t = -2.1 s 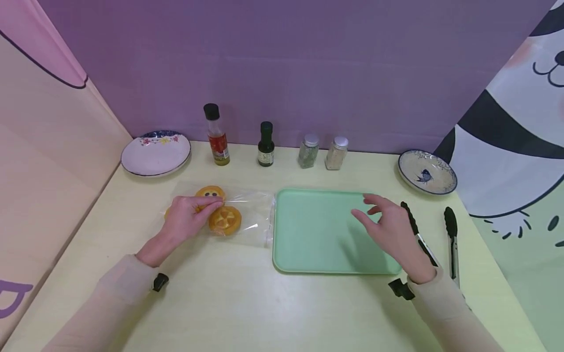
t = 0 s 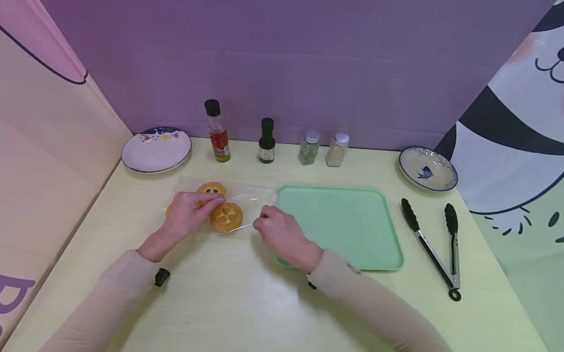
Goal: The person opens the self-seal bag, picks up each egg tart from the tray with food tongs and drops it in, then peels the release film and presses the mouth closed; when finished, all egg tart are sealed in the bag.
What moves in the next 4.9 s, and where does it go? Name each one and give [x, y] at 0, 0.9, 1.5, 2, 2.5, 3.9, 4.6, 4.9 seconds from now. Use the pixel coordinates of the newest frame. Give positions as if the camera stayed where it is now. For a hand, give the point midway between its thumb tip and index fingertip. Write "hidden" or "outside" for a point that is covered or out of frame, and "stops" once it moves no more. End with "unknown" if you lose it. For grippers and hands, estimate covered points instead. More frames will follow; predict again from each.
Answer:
clear self-seal bag with egg tarts: [226, 209] [224, 209] [227, 210] [229, 209] [228, 203] [231, 193] [226, 193] [227, 197]
left hand: [216, 199] [233, 171] [252, 181] [251, 184] [243, 174] [200, 148] [168, 163] [160, 178]
right hand: [251, 226] [248, 232] [248, 232] [247, 232] [251, 218] [271, 172] [265, 162] [263, 166]

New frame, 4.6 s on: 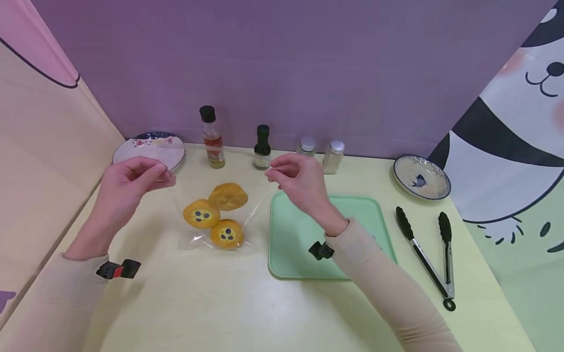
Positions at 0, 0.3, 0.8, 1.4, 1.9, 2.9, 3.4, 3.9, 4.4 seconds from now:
clear self-seal bag with egg tarts: [220, 200] [221, 205] [221, 213] [220, 214] [220, 213] [220, 212] [220, 209] stops
left hand: [161, 170] [152, 186] [154, 190] [157, 184] [153, 181] [151, 178] [159, 172] [170, 168] [176, 169]
right hand: [260, 170] [258, 175] [258, 178] [260, 176] [258, 174] [262, 171] [256, 164] [254, 158] [250, 151]

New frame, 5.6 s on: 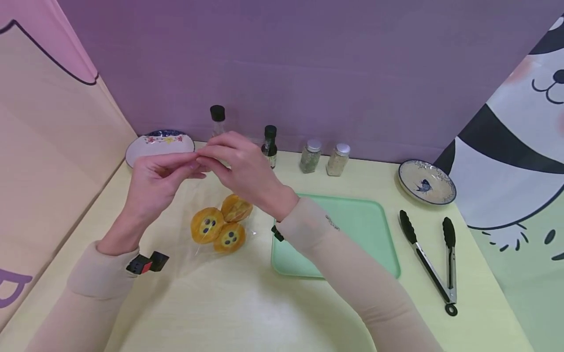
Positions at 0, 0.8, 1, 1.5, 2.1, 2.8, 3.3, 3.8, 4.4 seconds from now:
right hand: [194, 160] [191, 156] [191, 154] [192, 152] [193, 150] [193, 154] [192, 153] [194, 149] [192, 144]

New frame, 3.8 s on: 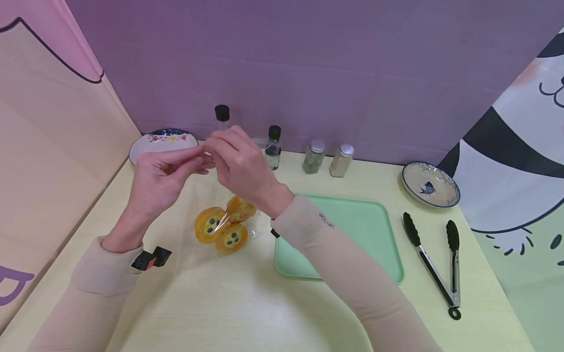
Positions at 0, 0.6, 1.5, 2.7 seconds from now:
clear self-seal bag with egg tarts: [223, 207] [220, 204] [218, 202] [216, 198]
left hand: [198, 158] [197, 155] [197, 153] [186, 152]
right hand: [200, 149] [198, 145] [196, 140] [249, 118]

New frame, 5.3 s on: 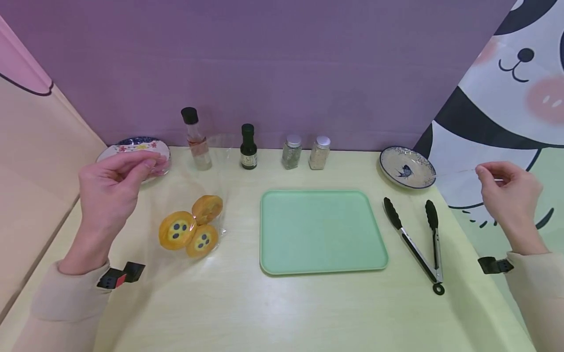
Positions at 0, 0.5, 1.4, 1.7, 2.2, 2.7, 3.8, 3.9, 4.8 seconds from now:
thin clear release film strip: [445, 174] [455, 188] [424, 205] [421, 200] [411, 188] hidden hidden hidden hidden
right hand: [466, 167] [470, 184] [413, 203] [407, 197] [396, 186] [392, 177] [248, 163] [241, 162] [221, 157]

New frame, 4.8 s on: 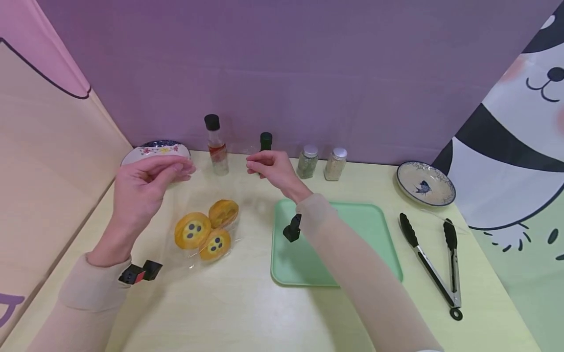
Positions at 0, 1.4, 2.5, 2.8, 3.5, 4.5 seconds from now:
left hand: [179, 165] [145, 167] [148, 171] [150, 174] [152, 171] [172, 170]
right hand: [240, 162] [247, 171] [248, 176] [244, 178] [235, 169] [185, 183]

